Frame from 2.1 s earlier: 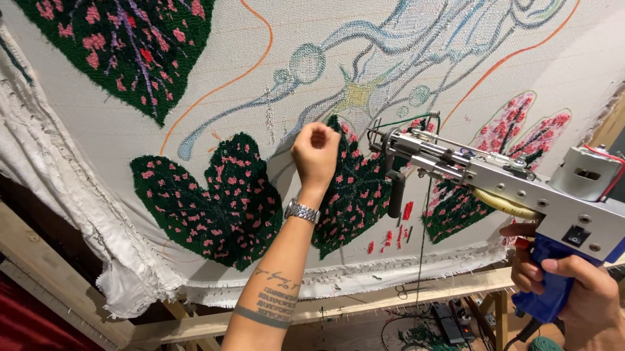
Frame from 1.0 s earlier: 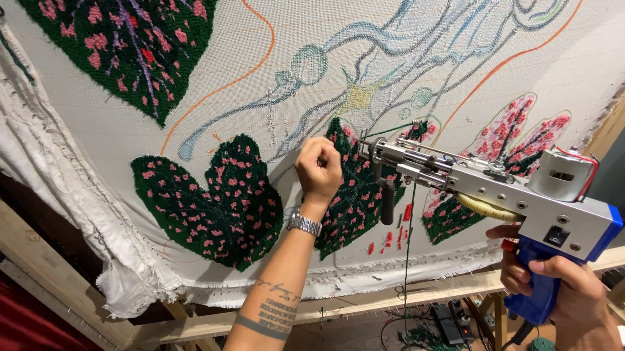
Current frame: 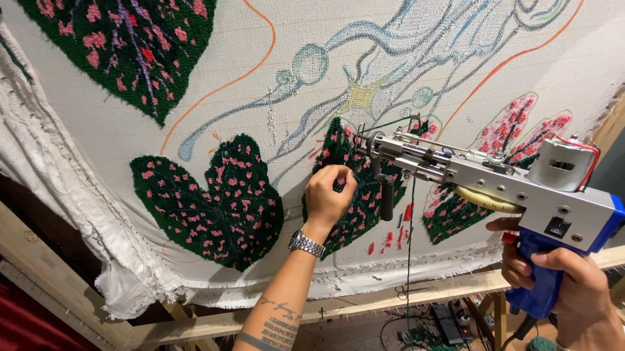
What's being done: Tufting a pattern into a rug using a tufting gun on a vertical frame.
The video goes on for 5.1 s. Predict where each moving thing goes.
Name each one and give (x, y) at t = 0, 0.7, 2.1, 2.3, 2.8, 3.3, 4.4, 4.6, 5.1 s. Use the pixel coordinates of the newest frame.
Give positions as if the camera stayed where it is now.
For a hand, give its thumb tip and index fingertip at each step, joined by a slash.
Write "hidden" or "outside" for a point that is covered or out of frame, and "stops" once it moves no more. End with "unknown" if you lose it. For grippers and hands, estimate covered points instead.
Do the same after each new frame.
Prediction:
silver and blue tufting gun: (500, 189) (500, 191) (487, 172) (483, 171) (475, 168) (461, 167) (506, 171) (510, 173) (516, 181)
green yarn strand: (410, 229) (410, 229) (398, 229) (396, 228) (395, 228) (391, 226) (426, 229) stops
left hand: (349, 170)/(346, 169) (347, 151)/(342, 151) (403, 190)/(402, 194) (402, 192)/(399, 194) (403, 190)/(397, 186) (402, 185)/(396, 175) (417, 190)/(423, 179) (416, 191)/(424, 174) (403, 211)/(427, 182)
right hand: (543, 259)/(495, 227) (543, 262)/(499, 234) (530, 239)/(484, 215) (529, 238)/(484, 216) (517, 231)/(474, 210) (504, 231)/(468, 207) (557, 245)/(504, 218) (564, 248)/(508, 216) (570, 240)/(513, 224)

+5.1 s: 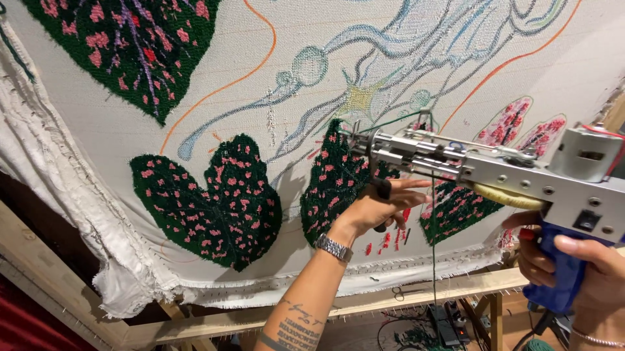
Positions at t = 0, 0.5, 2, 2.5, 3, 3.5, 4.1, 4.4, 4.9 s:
silver and blue tufting gun: (516, 181) (497, 186) (483, 170) (460, 165) (475, 175) (471, 171) (453, 165) (453, 164) (457, 158)
green yarn strand: (434, 232) (434, 232) (406, 235) (398, 232) (403, 234) (405, 235) (399, 231) (399, 228) (317, 327)
left hand: (403, 211)/(427, 183) (396, 214)/(408, 187) (409, 188)/(408, 190) (396, 176)/(398, 177) (405, 183)/(404, 183) (404, 182)/(404, 180) (396, 172)/(396, 171) (395, 171)/(394, 168) (397, 166)/(400, 162)
right hand: (568, 240)/(512, 224) (537, 242)/(503, 232) (520, 231)/(486, 217) (495, 221)/(469, 213) (513, 235)/(477, 222) (511, 232)/(480, 222) (488, 224)/(455, 211) (488, 222)/(460, 211) (496, 218)/(466, 207)

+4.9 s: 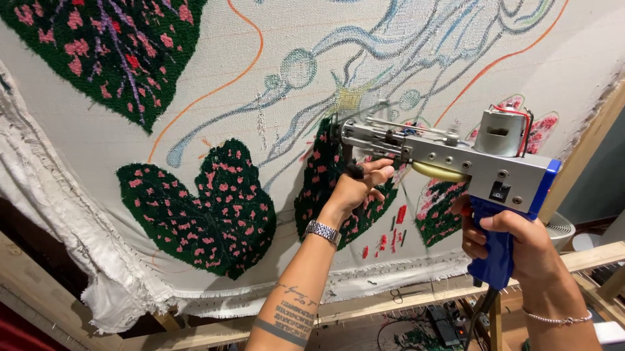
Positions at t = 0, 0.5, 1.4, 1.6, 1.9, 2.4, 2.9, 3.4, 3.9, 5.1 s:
silver and blue tufting gun: (449, 161) (476, 163) (432, 195) (388, 204) (329, 223) (315, 240) (329, 250) (336, 256) (339, 266) (473, 189)
left hand: (390, 170)/(393, 165) (401, 173)/(402, 161) (366, 228)/(371, 212) (321, 238)/(336, 228) (270, 270)/(280, 259) (256, 288)/(270, 281) (268, 291)/(286, 291) (272, 294)/(286, 292) (276, 296)/(283, 285) (373, 217)/(388, 214)
right hand: (489, 221)/(459, 210) (519, 230)/(478, 211) (493, 234)/(462, 225) (459, 192)/(414, 212) (360, 140)/(355, 129) (343, 129)/(344, 126) (337, 141)/(340, 125) (355, 136)/(356, 134) (343, 167)/(347, 162) (512, 218)/(478, 225)

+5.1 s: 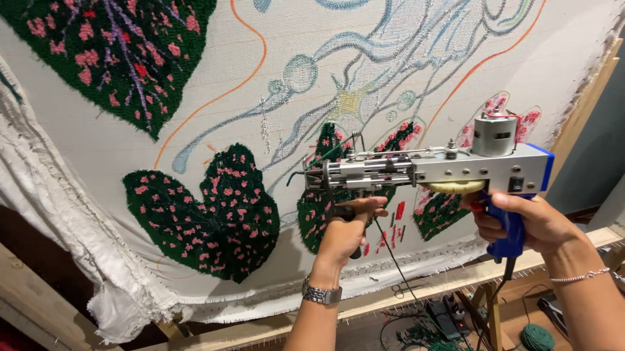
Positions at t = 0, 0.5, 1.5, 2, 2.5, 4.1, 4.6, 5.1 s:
silver and blue tufting gun: (459, 173) (481, 177) (494, 172) (499, 172) (505, 170) (363, 160) (327, 159) (331, 157)
green yarn strand: (395, 261) (395, 261) (395, 261) (395, 261) (395, 261) hidden (384, 249) (384, 249)
left hand: (369, 204)/(383, 201) (395, 207)/(405, 206) (402, 204)/(416, 199) (407, 203)/(419, 200) (401, 198)/(419, 197) (297, 200)/(310, 197) (266, 204)/(282, 202) (264, 206)/(278, 201)
right hand: (495, 197)/(465, 207) (528, 214)/(487, 217) (536, 221)/(504, 219) (540, 221)/(509, 218) (584, 209)/(516, 194) unknown

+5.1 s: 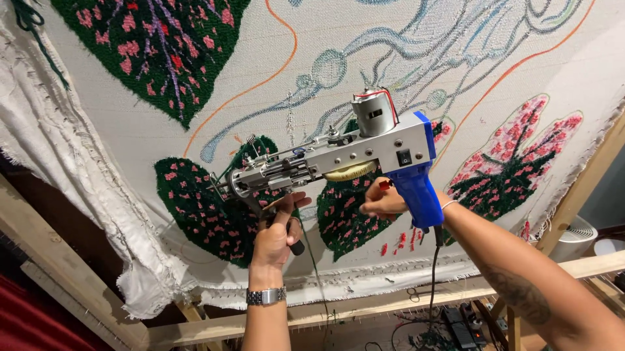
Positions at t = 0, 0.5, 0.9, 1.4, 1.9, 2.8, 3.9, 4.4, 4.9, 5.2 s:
silver and blue tufting gun: (355, 157) (397, 162) (468, 174) (495, 184) (498, 176) (475, 167) (475, 149) (514, 169) (504, 169) (491, 169)
left hand: (286, 200)/(300, 196) (321, 195)/(334, 193) (379, 205)/(390, 207) (400, 192)/(404, 193) (408, 186)/(406, 187) (391, 175)/(392, 179) (385, 162)/(389, 154) (421, 177)/(424, 172) (409, 197)/(412, 199) (415, 197)/(411, 201)
right hand: (361, 201)/(377, 206) (445, 202)/(417, 195) (497, 204)/(473, 208) (521, 221)/(507, 224) (524, 216)/(517, 219) (497, 203)/(493, 207) (495, 185)/(487, 190) (544, 211)/(532, 213) (534, 213)/(518, 213) (516, 210)/(497, 209)

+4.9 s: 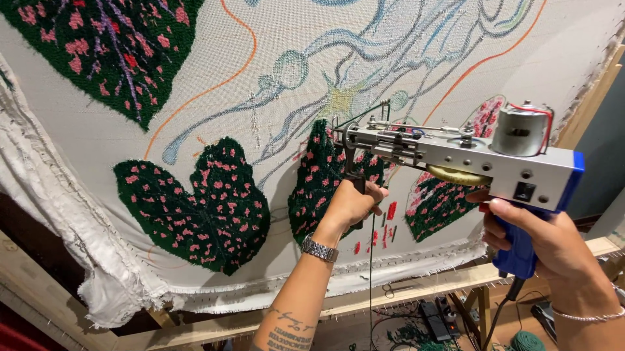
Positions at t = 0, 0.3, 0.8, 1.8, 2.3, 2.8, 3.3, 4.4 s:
silver and blue tufting gun: (469, 164) (457, 164) (450, 161) (431, 151) (451, 154) (474, 162) (461, 164) (434, 159)
left hand: (382, 195)/(385, 197) (387, 194)/(385, 199) (383, 190)/(382, 190) (369, 173)/(369, 166) (379, 176)/(377, 162) (388, 178)/(395, 178) (376, 192)/(386, 190) (373, 176)/(370, 171)
right hand: (498, 205)/(483, 206) (480, 204)/(464, 203) (472, 198)/(460, 198) (449, 187)/(439, 193) (471, 191)/(454, 189) (501, 204)/(480, 198) (488, 205)/(474, 202) (451, 194)/(447, 197)

